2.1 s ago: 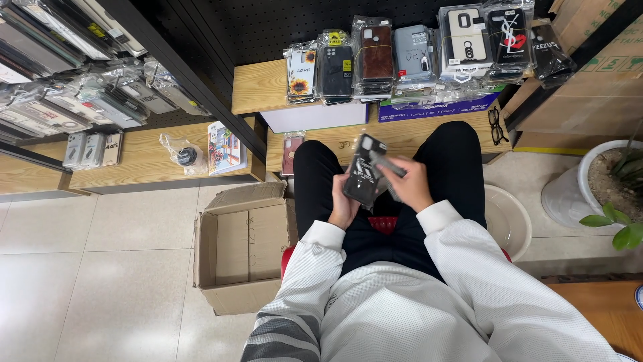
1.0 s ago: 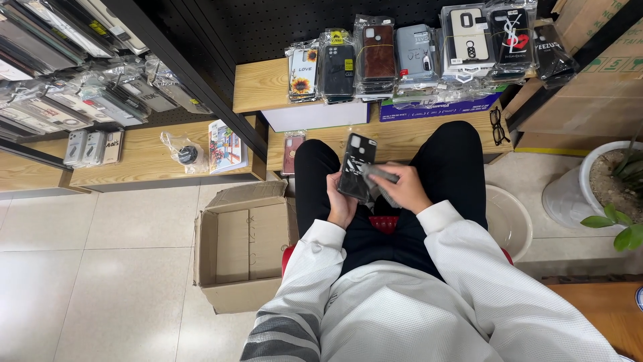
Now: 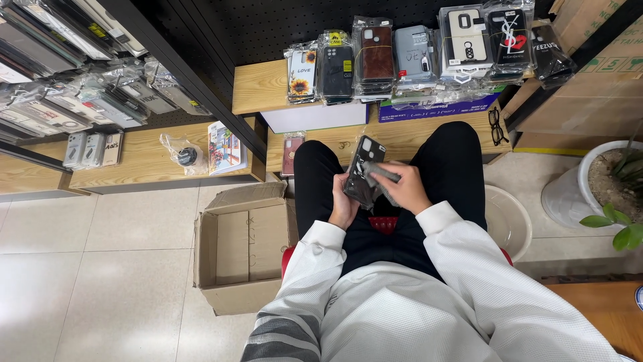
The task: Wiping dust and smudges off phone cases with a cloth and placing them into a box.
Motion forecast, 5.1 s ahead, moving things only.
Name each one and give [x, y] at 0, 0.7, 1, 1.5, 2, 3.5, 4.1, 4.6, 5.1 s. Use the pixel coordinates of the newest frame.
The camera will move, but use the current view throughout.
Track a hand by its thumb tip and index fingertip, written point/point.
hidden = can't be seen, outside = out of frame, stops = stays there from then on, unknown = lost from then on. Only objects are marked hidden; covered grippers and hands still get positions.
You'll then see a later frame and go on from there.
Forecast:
gray wiping cloth: [380, 174] [369, 185] [385, 169] [384, 170] [382, 172] [388, 169] [394, 164] [395, 164] [384, 167]
left hand: [347, 174]/[360, 167] [342, 169]/[358, 172] [350, 165]/[377, 169] [348, 166]/[374, 167] [348, 162]/[369, 165] [343, 173]/[350, 160] [347, 171]/[358, 167] [352, 172]/[364, 165] [354, 173]/[360, 160]
right hand: [373, 173]/[369, 164] [362, 184]/[356, 175] [378, 166]/[376, 158] [376, 169]/[374, 160] [374, 171]/[371, 163] [376, 168]/[376, 160] [384, 159]/[384, 153] [386, 158]/[387, 152] [377, 166]/[377, 158]

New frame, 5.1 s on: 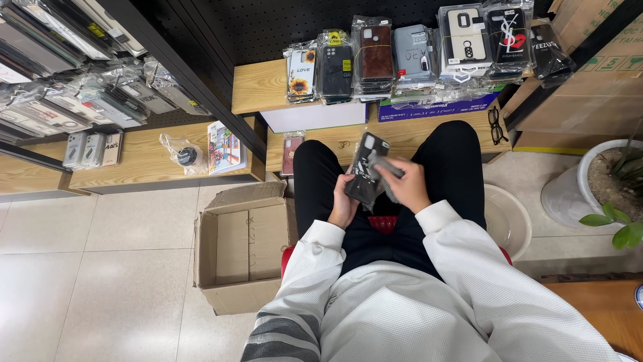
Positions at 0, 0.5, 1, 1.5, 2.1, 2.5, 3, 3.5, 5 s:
black phone case in clear plastic sleeve: [366, 169] [363, 168] [368, 170] [367, 170] [379, 182] [362, 166] [358, 165] [350, 164] [356, 168]
gray wiping cloth: [384, 167] [369, 184] [368, 185] [368, 185] [397, 161] [373, 176] [382, 168] [374, 180] [380, 170]
left hand: [353, 173]/[360, 160] [343, 165]/[357, 159] [344, 160]/[355, 164] [344, 162]/[362, 159] [380, 179]/[382, 163] [355, 171]/[352, 155] [345, 173]/[351, 161] [337, 173]/[345, 164] [345, 165]/[342, 156]
right hand: [376, 166]/[377, 158] [361, 183]/[357, 172] [363, 184]/[357, 174] [360, 187]/[354, 178] [391, 155]/[390, 148] [368, 175]/[364, 167] [375, 167]/[374, 162] [363, 178]/[360, 171] [370, 170]/[370, 164]

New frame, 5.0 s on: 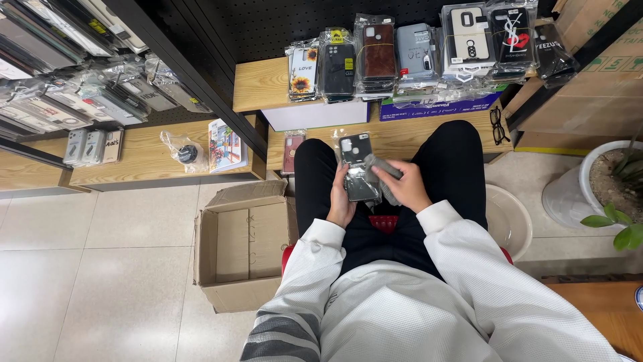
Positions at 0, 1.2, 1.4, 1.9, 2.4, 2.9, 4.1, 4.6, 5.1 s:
black phone case in clear plastic sleeve: [358, 167] [365, 171] [365, 172] [357, 170] [369, 172] [354, 162] [379, 175] stops
gray wiping cloth: [382, 170] [376, 177] [377, 177] [371, 188] [384, 172] [381, 174] [389, 166] stops
left hand: [347, 164]/[344, 156] [360, 168]/[367, 158] [361, 169]/[367, 157] [352, 166]/[354, 153] [365, 168]/[366, 153] [358, 165]/[346, 157] [353, 160]/[376, 160] [349, 164]/[377, 159] [347, 165]/[377, 156]
right hand: [372, 169]/[372, 163] [370, 177]/[365, 169] [369, 174]/[366, 166] [361, 186]/[356, 178] [374, 172]/[371, 164] [373, 174]/[370, 165] [380, 165]/[378, 157] stops

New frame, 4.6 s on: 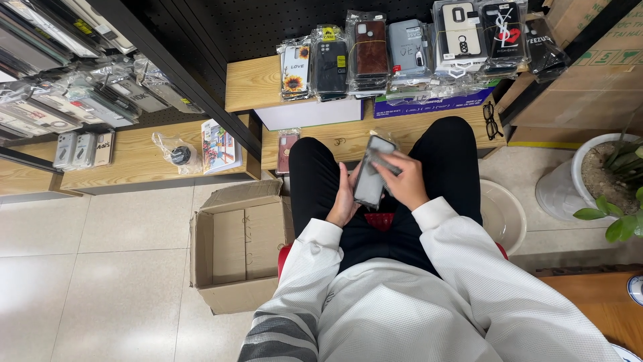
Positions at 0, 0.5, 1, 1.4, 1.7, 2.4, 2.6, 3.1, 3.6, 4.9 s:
black phone case in clear plastic sleeve: [373, 172] [372, 172] [360, 164] [359, 164] [369, 172] [346, 162] [341, 164] [360, 164] [335, 159] [381, 183]
gray wiping cloth: [382, 163] [384, 162] [367, 180] [367, 179] [379, 165] [367, 178] [360, 187] [368, 175] [361, 183] [393, 155]
left hand: [342, 162]/[370, 156] [339, 163]/[369, 154] [327, 162]/[351, 147] [335, 157]/[355, 143] [344, 162]/[367, 152] [316, 162]/[336, 153] [312, 165]/[329, 159] [344, 160]/[349, 154] [330, 161]/[321, 156] [386, 186]/[385, 161]
right hand: [373, 162]/[371, 153] [374, 161]/[372, 151] [360, 180]/[355, 171] [362, 180]/[356, 172] [371, 165]/[368, 155] [361, 179]/[356, 171] [354, 187]/[346, 178] [362, 174]/[356, 166] [356, 183]/[349, 176] [385, 149]/[385, 142]

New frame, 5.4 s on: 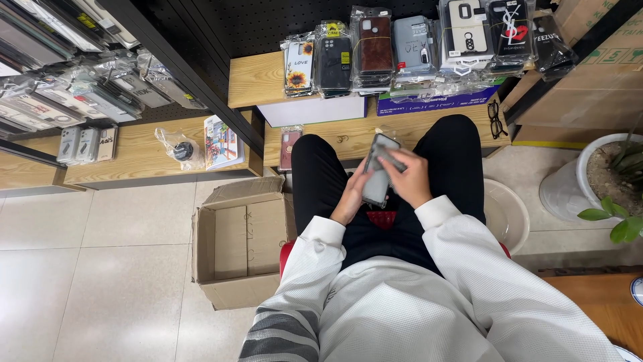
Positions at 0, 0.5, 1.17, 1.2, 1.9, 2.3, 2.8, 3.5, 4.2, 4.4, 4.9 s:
black phone case in clear plastic sleeve: [378, 171] [373, 167] [360, 160] [359, 159] [353, 158] [372, 166] [365, 162] [379, 171] [376, 166] [376, 167] [378, 173]
gray wiping cloth: [390, 159] [380, 165] [365, 179] [364, 180] [368, 178] [395, 155] [389, 159] [392, 156] [403, 151] [382, 162] [394, 154]
left hand: [376, 168]/[376, 150] [345, 158]/[368, 152] [332, 155]/[352, 147] [330, 156]/[349, 147] [325, 159]/[341, 148] [341, 158]/[368, 150] [341, 156]/[357, 152] [360, 160]/[380, 158] [348, 160]/[374, 155] [352, 160]/[376, 154] [358, 163]/[382, 162]
right hand: [379, 158]/[378, 150] [371, 164]/[368, 157] [361, 178]/[355, 170] [358, 180]/[352, 173] [362, 178]/[357, 170] [389, 151]/[388, 144] [382, 156]/[383, 148] [383, 156]/[380, 144] [393, 145]/[394, 139] [373, 163]/[370, 154] [386, 150]/[384, 144]

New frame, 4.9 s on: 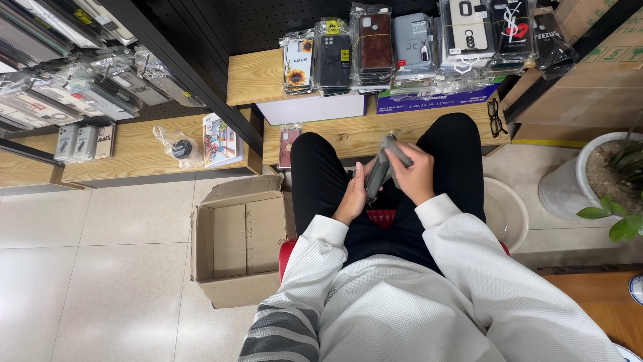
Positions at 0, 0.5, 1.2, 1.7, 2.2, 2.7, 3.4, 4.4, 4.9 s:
black phone case in clear plastic sleeve: [379, 172] [365, 160] [370, 163] [365, 160] [375, 167] [375, 170] [366, 162] [351, 157] [360, 159]
gray wiping cloth: [395, 153] [379, 164] [391, 153] [377, 166] [383, 160] [378, 165] [368, 177] [372, 171] [385, 161]
left hand: [358, 162]/[383, 161] [363, 161]/[358, 147] [366, 163]/[361, 148] [359, 161]/[355, 148] [375, 169]/[369, 151] [351, 151]/[369, 153] [330, 154]/[357, 145] [342, 157]/[334, 147] [349, 158]/[347, 146]
right hand: [386, 149]/[385, 143] [373, 162]/[369, 153] [386, 151]/[385, 144] [373, 167]/[368, 156] [376, 157]/[373, 148] [371, 164]/[365, 152] [362, 177]/[354, 167] [369, 172]/[363, 162] [374, 160]/[373, 152]

